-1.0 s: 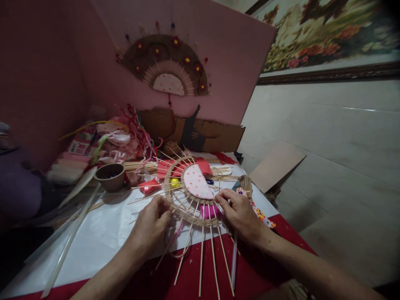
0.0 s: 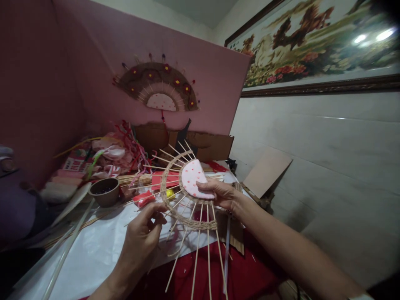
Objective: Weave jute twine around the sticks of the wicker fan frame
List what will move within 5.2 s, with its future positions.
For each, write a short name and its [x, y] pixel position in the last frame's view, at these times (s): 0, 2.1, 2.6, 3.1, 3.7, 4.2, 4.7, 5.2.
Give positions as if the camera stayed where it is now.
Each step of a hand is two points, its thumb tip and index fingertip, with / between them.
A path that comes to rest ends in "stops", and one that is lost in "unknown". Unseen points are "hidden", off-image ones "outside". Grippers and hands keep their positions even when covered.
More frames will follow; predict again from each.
wicker fan frame with pink dotted center: [183, 185] [200, 162] [199, 163] [199, 164] [199, 165] [202, 163] [205, 163] [203, 165]
jute twine strand: [169, 229] [160, 210] [160, 210] [167, 180] [164, 183] [158, 203] [160, 207] [161, 198]
right hand: [196, 184]/[193, 184] [213, 173]/[214, 164] [213, 174]/[214, 165] [213, 175]/[215, 166] [212, 175]/[214, 167] [215, 172]/[216, 166] [216, 171]/[216, 167] [213, 172]/[210, 170]

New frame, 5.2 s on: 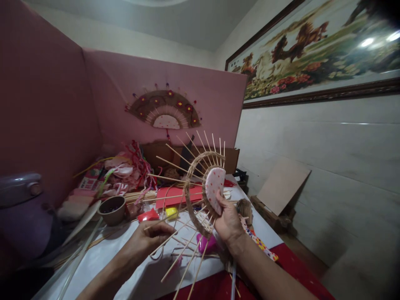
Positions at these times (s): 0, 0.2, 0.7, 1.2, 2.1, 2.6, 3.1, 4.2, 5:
left hand: [175, 234]/[176, 234] [173, 237]/[177, 235] [168, 240]/[177, 232] [161, 223]/[169, 219] [180, 241]/[190, 233] [163, 241]/[181, 225] [180, 240]/[190, 229] [182, 245]/[186, 219] [182, 243]/[191, 223]
right hand: [216, 191]/[213, 187] [213, 193]/[211, 190] [214, 192]/[215, 186] [220, 189]/[222, 182] [212, 196]/[215, 188] [217, 191]/[218, 186] [218, 191]/[215, 190] [211, 197]/[211, 197] unknown

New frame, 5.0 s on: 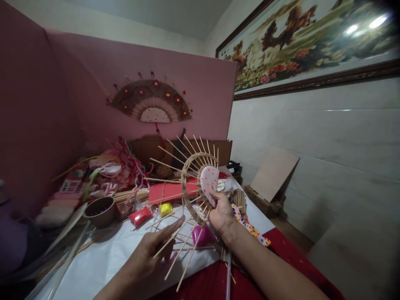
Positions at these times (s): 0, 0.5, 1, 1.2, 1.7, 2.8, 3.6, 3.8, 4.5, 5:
wicker fan frame with pink dotted center: [202, 179] [204, 178] [209, 172] [206, 172] [207, 170] [209, 168] [204, 173] [203, 174] [200, 179] [196, 179]
jute twine strand: [156, 219] [161, 217] [155, 213] [153, 216] [164, 218] [171, 218] [170, 223] [169, 223] [167, 222] [166, 212]
left hand: [175, 240]/[184, 219] [180, 235]/[187, 226] [167, 235]/[173, 227] [171, 238]/[176, 229] [181, 247]/[190, 226] [196, 254]/[194, 226] [192, 255]/[204, 254] [188, 250]/[197, 248] [181, 252]/[193, 250] [183, 256]/[191, 264]

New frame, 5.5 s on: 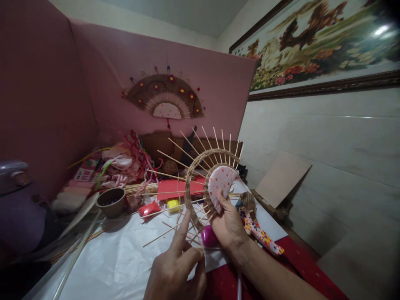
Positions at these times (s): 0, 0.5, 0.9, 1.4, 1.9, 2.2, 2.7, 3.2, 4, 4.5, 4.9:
wicker fan frame with pink dotted center: [209, 178] [212, 176] [212, 176] [213, 175] [214, 175] [216, 174] [224, 172] [221, 176] [214, 177] [220, 170] [218, 170]
jute twine strand: [179, 215] [178, 221] [179, 216] [178, 215] [178, 215] [171, 214] [175, 212] [176, 212] [171, 222] [172, 222] [170, 218]
left hand: [196, 256]/[204, 265] [195, 259]/[206, 247] [190, 256]/[201, 245] [189, 253]/[199, 241] [180, 252]/[196, 237] [173, 249]/[191, 229] [194, 253]/[194, 226] [201, 253]/[208, 227] [197, 250]/[203, 231] [200, 242]/[201, 236] [192, 237]/[191, 224]
right hand: [218, 191]/[218, 184] [220, 189]/[222, 183] [221, 188]/[222, 184] [221, 188]/[220, 185] [222, 187]/[222, 182] [224, 185]/[226, 179] [232, 181]/[231, 179] [228, 181]/[228, 183] [218, 189]/[224, 186] [217, 194]/[225, 186] [208, 203]/[210, 202]

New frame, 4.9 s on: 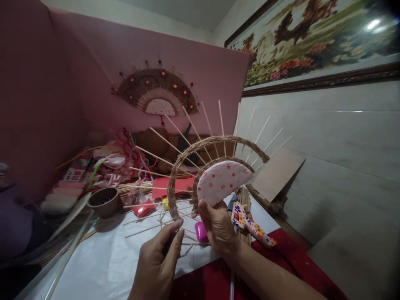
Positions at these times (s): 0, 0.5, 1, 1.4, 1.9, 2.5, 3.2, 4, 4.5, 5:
wicker fan frame with pink dotted center: [211, 167] [211, 167] [208, 170] [206, 171] [206, 175] [208, 176] [214, 173] [208, 171] [214, 168] [203, 171]
jute twine strand: [162, 217] [161, 214] [162, 211] [161, 210] [162, 209] [164, 212] [160, 211] [155, 211] [155, 209] [160, 220]
left hand: [184, 235]/[185, 221] [171, 232]/[174, 225] [163, 222]/[166, 218] [162, 220]/[163, 218] [165, 222]/[167, 220] [167, 223]/[170, 220] unknown
right hand: [200, 200]/[203, 199] [196, 201]/[197, 198] [195, 204]/[185, 208] [194, 206]/[180, 214] [185, 213]/[179, 213] [184, 219]/[178, 216] [195, 208]/[193, 206] [195, 214]/[193, 205] [195, 211]/[194, 196] [187, 221]/[186, 205]

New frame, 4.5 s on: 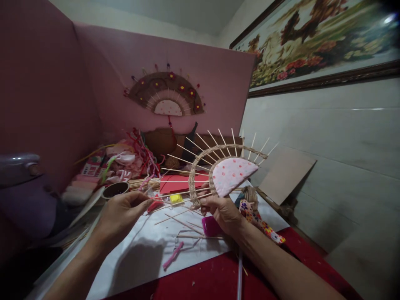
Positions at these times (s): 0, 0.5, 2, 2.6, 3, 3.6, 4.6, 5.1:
wicker fan frame with pink dotted center: [221, 163] [210, 165] [208, 171] [206, 170] [205, 168] [210, 170] [193, 179] [196, 177]
jute twine strand: [164, 200] [170, 208] [179, 211] [171, 211] [170, 207] [168, 200] [163, 209] [168, 207]
left hand: [156, 201]/[153, 205] [157, 192]/[156, 196] [173, 216]/[186, 211] [161, 201]/[162, 196] [163, 202]/[158, 202] [158, 197]/[153, 199] [167, 201]/[166, 206] [168, 199]/[167, 203]
right hand: [202, 202]/[201, 189] [194, 211]/[193, 197] [193, 215]/[190, 201] [196, 215]/[193, 200] [200, 216]/[195, 201] [209, 201]/[205, 188] [203, 234]/[191, 218] [205, 228]/[192, 211]

